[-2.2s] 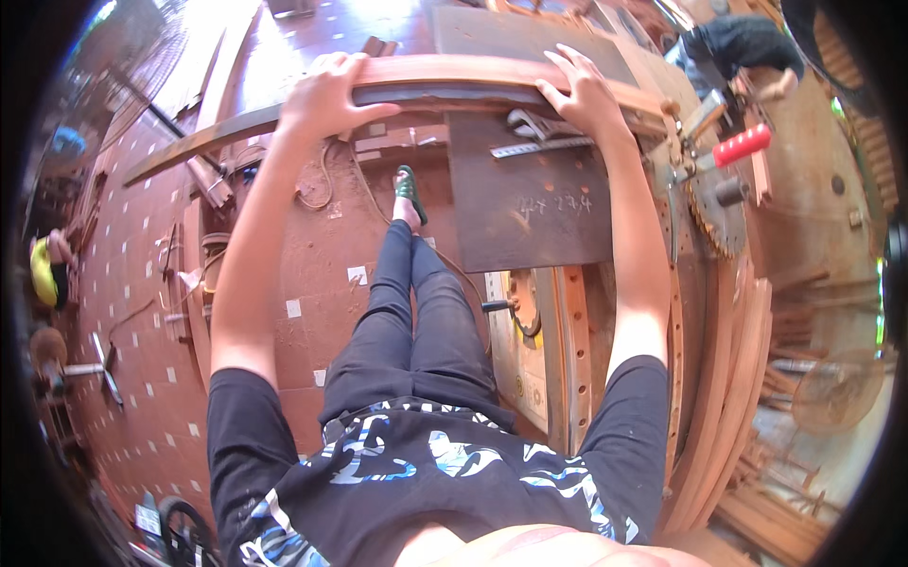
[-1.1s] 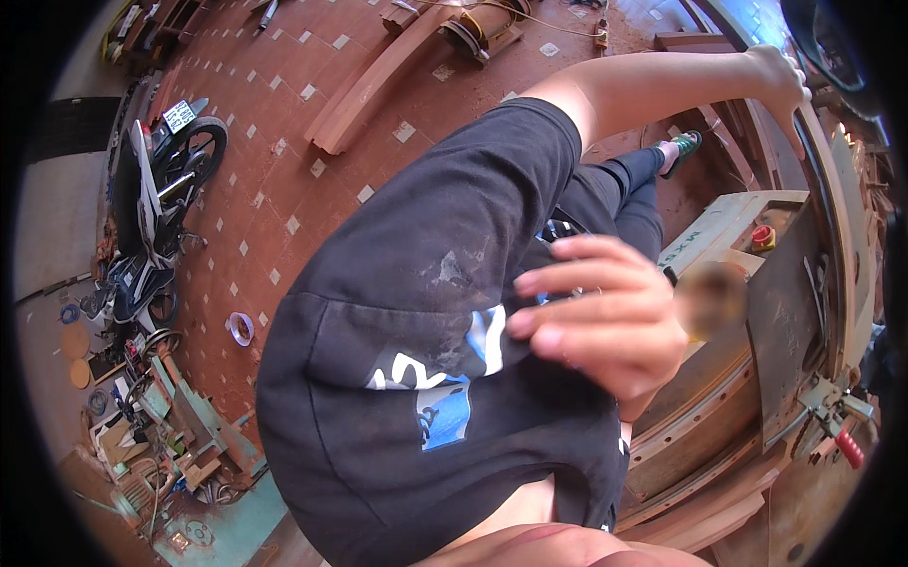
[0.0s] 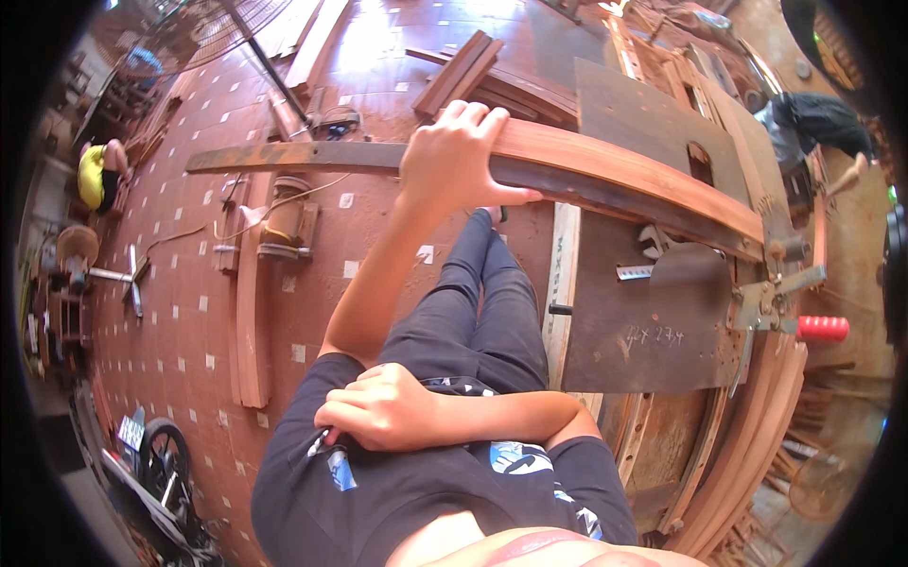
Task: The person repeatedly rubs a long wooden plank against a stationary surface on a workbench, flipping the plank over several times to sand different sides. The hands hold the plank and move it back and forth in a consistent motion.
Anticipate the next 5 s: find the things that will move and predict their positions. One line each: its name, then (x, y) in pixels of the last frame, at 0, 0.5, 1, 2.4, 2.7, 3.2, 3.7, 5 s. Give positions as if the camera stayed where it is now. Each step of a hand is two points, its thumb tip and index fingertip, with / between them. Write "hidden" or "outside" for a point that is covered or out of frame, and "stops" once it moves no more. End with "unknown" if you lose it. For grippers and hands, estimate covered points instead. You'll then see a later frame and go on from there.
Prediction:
long reddish wooden plank: (624, 166) (648, 153) (637, 150) (608, 252) (603, 292) (613, 319) (623, 301) (614, 273)
sliding metal saw table with fence and red-handled clamp: (653, 301) (657, 264) (654, 244) (627, 375) (610, 413) (603, 436) (609, 423) (607, 368)
left hand: (530, 192)/(501, 112) (551, 159)/(523, 87) (544, 141)/(522, 74) (526, 289)/(495, 203) (512, 324)/(487, 242) (505, 348)/(497, 273) (505, 320)/(508, 250) (519, 270)/(508, 189)
right hand: (324, 435)/(328, 421) (369, 452)/(389, 424) (402, 477)/(422, 446) (632, 243)/(634, 222) (627, 290)/(634, 266) (628, 342)/(650, 294) (639, 310)/(654, 279) (655, 278)/(657, 265)

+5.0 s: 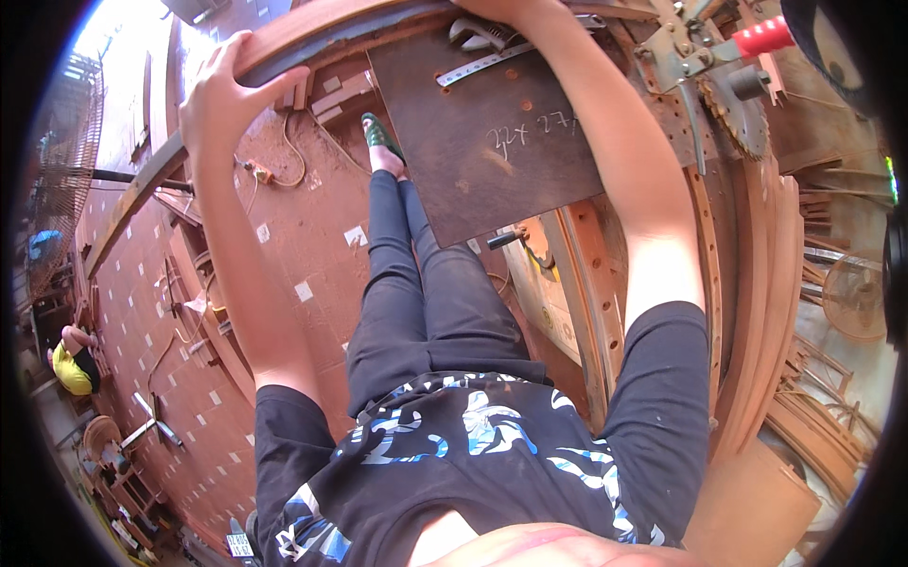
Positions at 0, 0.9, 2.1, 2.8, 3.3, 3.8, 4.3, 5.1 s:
long reddish wooden plank: (390, 6) (388, 12) (396, 91) (332, 4) outside outside outside (398, 49)
sliding metal saw table with fence and red-handled clamp: (499, 106) (502, 130) (495, 322) (446, 65) (419, 24) (415, 20) (441, 52) (515, 194)
left hand: (299, 72)/(247, 32) (294, 105)/(238, 69) (306, 217)/(231, 156) (272, 67)/(230, 38) (268, 30)/(227, 11) (271, 24)/(233, 7) (276, 53)/(229, 33) (297, 166)/(227, 120)
right hand: outside (336, 41)/(329, 18) (234, 522)/(259, 490) outside outside outside outside (424, 38)/(442, 13)

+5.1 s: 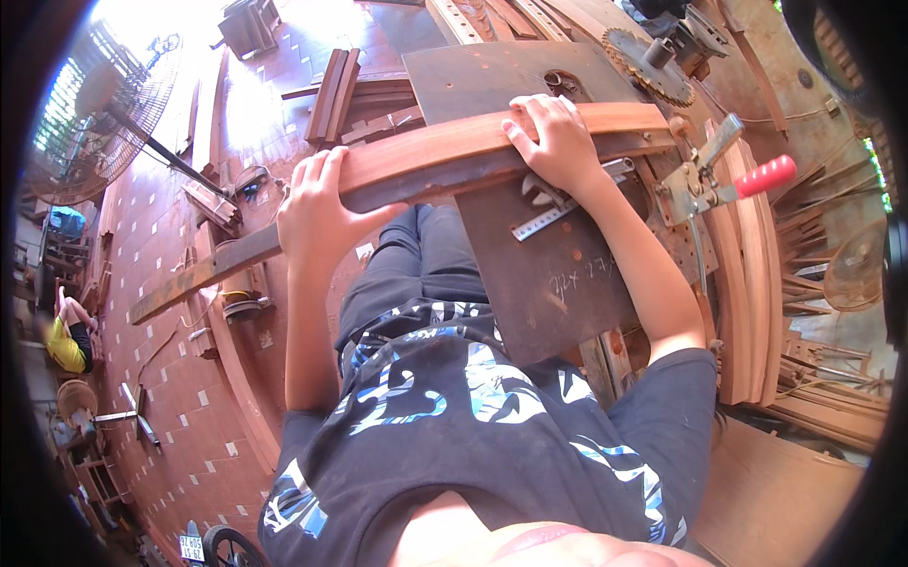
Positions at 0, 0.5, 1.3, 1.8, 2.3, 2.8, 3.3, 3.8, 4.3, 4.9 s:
long reddish wooden plank: (490, 132) (480, 155) (434, 60) (426, 41) (445, 39) (457, 52) (464, 61) (465, 57) (471, 53) (472, 49)
sliding metal saw table with fence and red-handled clamp: (560, 252) (565, 267) (516, 144) (507, 115) (508, 116) (510, 139) (521, 135) (514, 109) (527, 119) (531, 131)
left hand: (398, 207)/(338, 152) (405, 229)/(349, 169) (381, 112)/(336, 70) (384, 86)/(338, 53) (385, 83)/(342, 52) (367, 110)/(329, 76) (369, 126)/(337, 81) (394, 120)/(346, 83) (372, 123)/(363, 80) (379, 113)/(342, 72)
right hand: (507, 126)/(518, 105) (520, 146)/(529, 127) (476, 50)/(485, 42) (470, 29)/(477, 26) (467, 30)/(472, 27) (461, 63)/(467, 42) (464, 75)/(471, 46) (479, 70)/(483, 45) (488, 65)/(490, 40) (472, 56)/(475, 32)

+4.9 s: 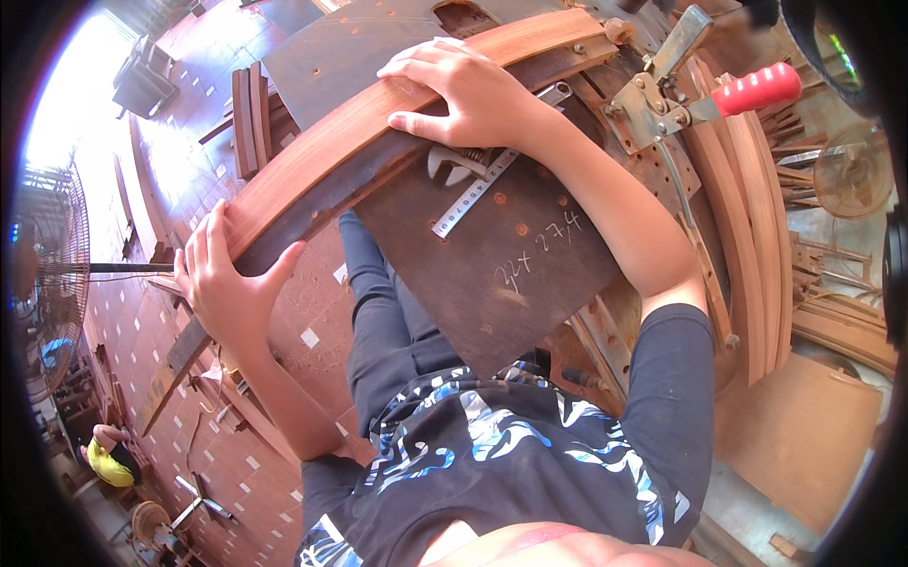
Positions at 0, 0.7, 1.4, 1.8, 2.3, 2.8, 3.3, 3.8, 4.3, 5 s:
long reddish wooden plank: (390, 106) (369, 83) (390, 72) (398, 73) (394, 82) (394, 102) (407, 147) (425, 159) (424, 149) (406, 136)
sliding metal saw table with fence and red-handled clamp: (504, 227) (476, 195) (465, 189) (473, 190) (490, 211) (504, 225) (514, 258) (523, 275) (517, 265) (498, 231)
left hand: (294, 242)/(222, 204) (278, 214)/(209, 191) (267, 218)/(212, 189) (268, 226)/(225, 201) (279, 235)/(221, 214) (286, 249)/(231, 239) (320, 294)/(254, 262) (338, 306)/(288, 262) (335, 271)/(265, 238) (331, 244)/(255, 222)
right hand: (395, 124)/(389, 74) (379, 63)/(390, 43) (414, 36)/(416, 34) (418, 38)/(419, 29) (408, 61)/(416, 50) (419, 64)/(430, 59) (458, 101)/(461, 92) (473, 117)/(473, 107) (454, 114)/(457, 105) (442, 101)/(442, 91)

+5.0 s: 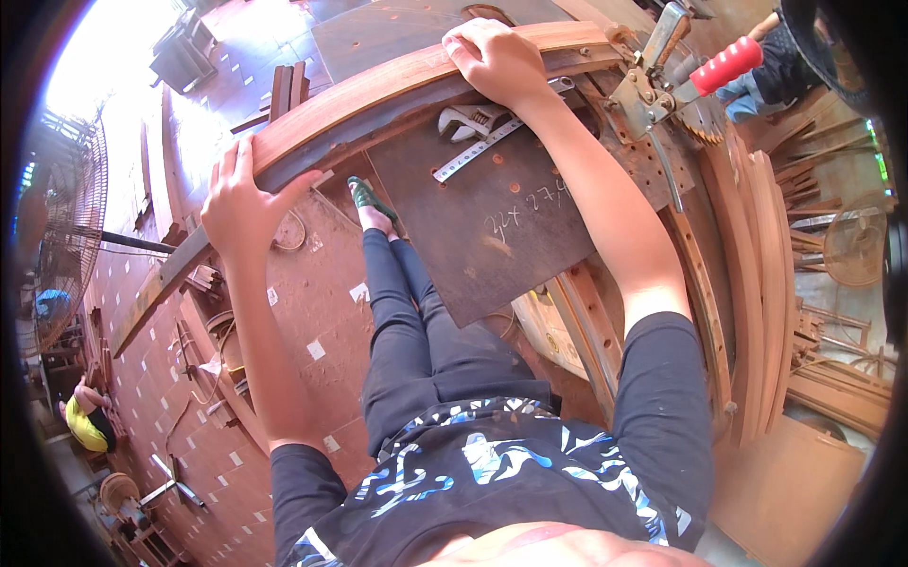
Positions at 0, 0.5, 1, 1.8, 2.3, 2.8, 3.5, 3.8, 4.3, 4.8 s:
long reddish wooden plank: (411, 71) (416, 74) (421, 65) (405, 90) (409, 110) (432, 138) (444, 112) (445, 103) (454, 87) (453, 86)
sliding metal saw table with fence and red-handled clamp: (499, 184) (503, 177) (494, 158) (512, 190) (512, 208) (532, 217) (525, 214) (522, 204) (509, 188) (507, 184)
left hand: (316, 173)/(247, 138) (322, 175)/(260, 130) (320, 161)/(262, 120) (320, 193)/(262, 169) (332, 211)/(269, 194) (362, 247)/(304, 210) (351, 214)/(308, 179) (351, 196)/(307, 170) (349, 178)/(303, 157) (351, 176)/(313, 139)
right hand: (450, 42)/(452, 41) (456, 46)/(456, 43) (455, 40)/(454, 38) (453, 61)/(458, 58) (468, 80)/(469, 75) (494, 107)/(493, 98) (468, 97)/(472, 83) (467, 88)/(470, 76) (467, 74)/(471, 55) (468, 73)/(475, 75)

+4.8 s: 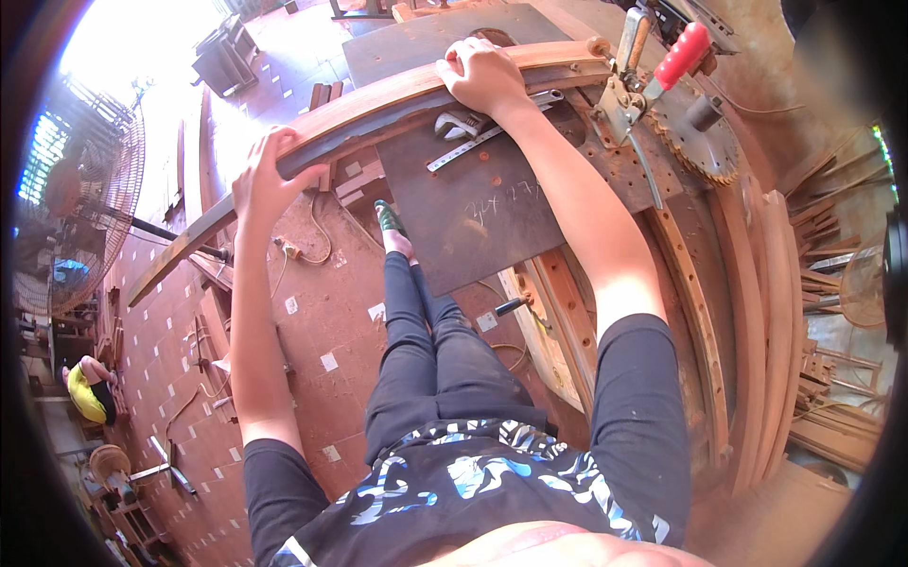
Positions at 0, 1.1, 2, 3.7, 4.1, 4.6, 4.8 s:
long reddish wooden plank: (426, 78) (423, 87) (416, 107) (429, 98) (430, 87) (440, 77) (442, 73)
sliding metal saw table with fence and red-handled clamp: (485, 177) (498, 190) (489, 183) (509, 199) (505, 187) (498, 175) (497, 176)
left hand: (325, 168)/(292, 133) (333, 177)/(289, 158) (333, 207)/(290, 186) (354, 183)/(296, 140) (354, 170)/(306, 126) (343, 166)/(300, 122) (335, 166)/(301, 121)
right hand: (441, 64)/(452, 67) (444, 73)/(451, 69) (462, 89)/(464, 81) (448, 83)/(462, 66) (452, 74)/(461, 64) (461, 60)/(462, 55) (466, 58)/(467, 59)

